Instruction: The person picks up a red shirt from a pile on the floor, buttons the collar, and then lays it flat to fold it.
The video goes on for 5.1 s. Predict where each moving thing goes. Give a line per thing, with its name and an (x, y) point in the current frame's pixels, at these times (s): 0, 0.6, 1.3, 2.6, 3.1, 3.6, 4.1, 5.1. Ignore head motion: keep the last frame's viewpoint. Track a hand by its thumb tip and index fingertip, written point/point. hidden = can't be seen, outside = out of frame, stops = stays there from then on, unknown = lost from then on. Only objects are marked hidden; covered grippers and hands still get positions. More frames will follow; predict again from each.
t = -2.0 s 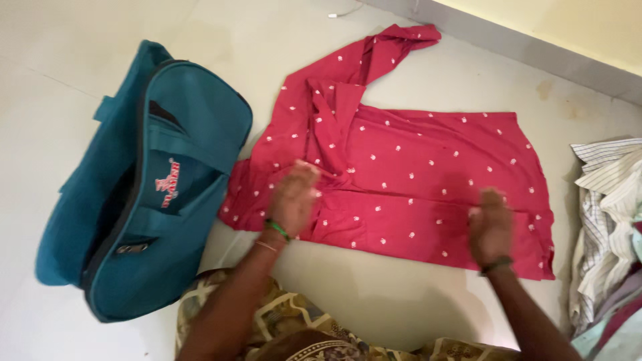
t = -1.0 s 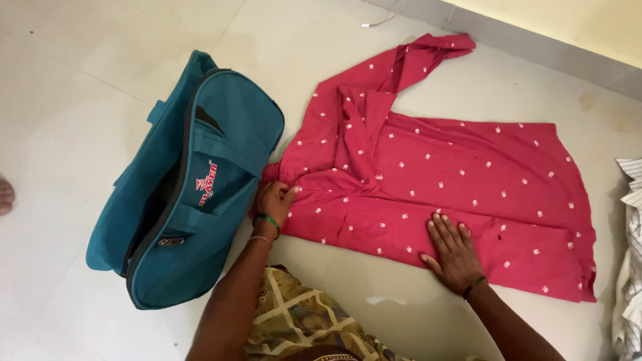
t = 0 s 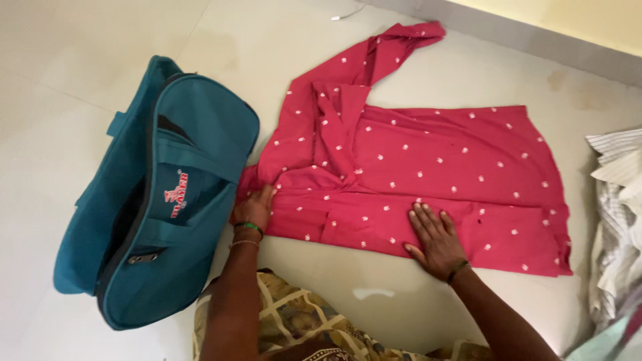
red patterned shirt: (399, 178) (399, 182) (402, 185) (390, 176) (377, 180) (382, 180) (383, 177) (386, 176)
left hand: (274, 193)/(269, 194) (270, 190)/(265, 192) (324, 231)/(332, 206) (316, 229)/(324, 203) stops
right hand: (406, 245)/(413, 211) (405, 247)/(412, 213) (405, 249)/(411, 214) (350, 240)/(362, 208) (369, 245)/(378, 210) (508, 243)/(533, 219) (526, 228)/(532, 218) (537, 224)/(535, 227)

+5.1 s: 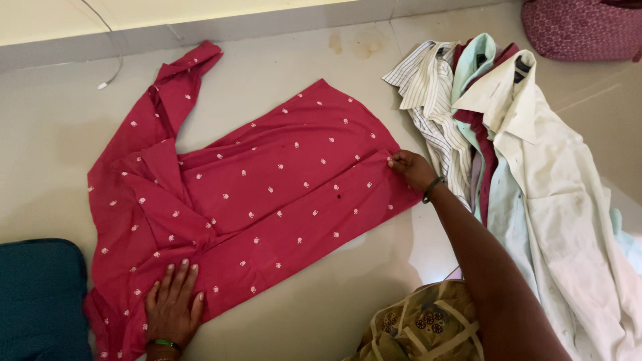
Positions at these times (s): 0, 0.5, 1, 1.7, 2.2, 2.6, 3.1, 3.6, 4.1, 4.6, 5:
red patterned shirt: (244, 201) (249, 204) (247, 203) (250, 200) (250, 197) (253, 196) (259, 194) (264, 196) (251, 197) stops
left hand: (201, 294)/(193, 265) (201, 294)/(194, 266) (200, 294)/(192, 265) (198, 292)/(191, 264) (190, 290)/(178, 264) (167, 281)/(143, 263) (281, 249)/(275, 222) (168, 300)/(159, 272) (184, 292)/(176, 266) (174, 290)/(153, 266) (174, 289)/(151, 266)
right hand: (389, 164)/(391, 165) (392, 165)/(398, 161) (285, 239)/(286, 202) (344, 206)/(352, 168) (359, 188)/(373, 155) (359, 187)/(374, 154) (359, 187)/(370, 153) (362, 184)/(373, 150) (362, 184)/(373, 151) (362, 183)/(371, 150) (351, 173)/(364, 143)

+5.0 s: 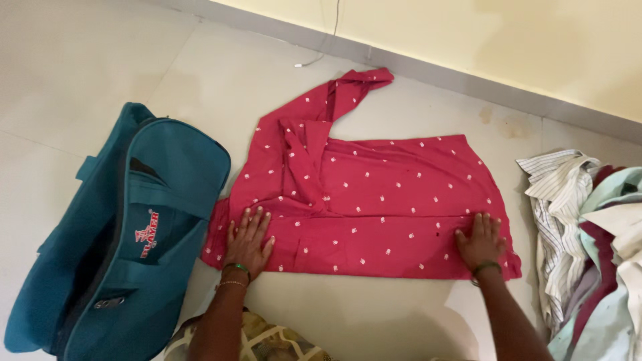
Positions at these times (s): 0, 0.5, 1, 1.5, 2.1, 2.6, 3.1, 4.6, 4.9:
red patterned shirt: (361, 203) (368, 205) (364, 206) (357, 206) (358, 203) (358, 209) (355, 215) (357, 206) (360, 209)
left hand: (272, 240)/(267, 212) (275, 237)/(267, 210) (274, 239)/(266, 210) (272, 238)/(264, 209) (272, 238)/(265, 208) (273, 238)/(264, 210) (273, 242)/(270, 221) (247, 227)/(246, 235) (254, 230)/(249, 247)
right hand: (452, 231)/(476, 212) (318, 144)/(318, 122) (319, 140)/(319, 141) (408, 252)/(400, 249) (341, 298)/(354, 304) (532, 215)/(520, 202) (473, 109)/(455, 108) (518, 291)/(514, 289) (539, 293)/(534, 290)

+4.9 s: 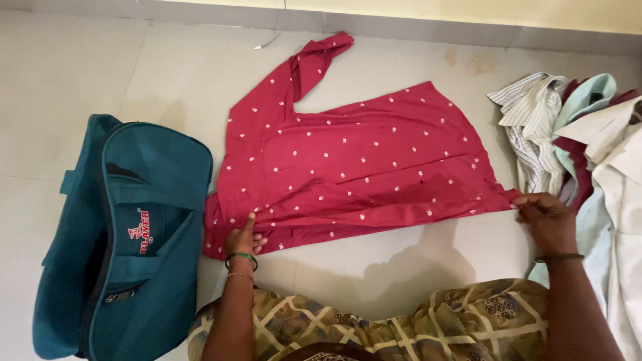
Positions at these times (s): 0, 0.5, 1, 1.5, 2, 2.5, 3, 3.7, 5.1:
red patterned shirt: (346, 170) (344, 176) (342, 178) (331, 186) (337, 181) (343, 172) (339, 168) (338, 169) (332, 177)
left hand: (253, 214)/(252, 231) (256, 217)/(250, 227) (247, 238)/(251, 237) (244, 238)/(243, 240) (242, 240)/(244, 242) (242, 239)/(244, 241) (239, 241)/(240, 241) (284, 220)/(287, 209) (296, 230)/(291, 203)
right hand: (522, 206)/(517, 205) (460, 120)/(461, 110) (489, 192)/(486, 190) (482, 188)/(489, 177) (479, 205)/(481, 201) (479, 199)/(484, 199) (488, 193)/(485, 189) (385, 180)/(382, 173) (385, 210)/(380, 184)

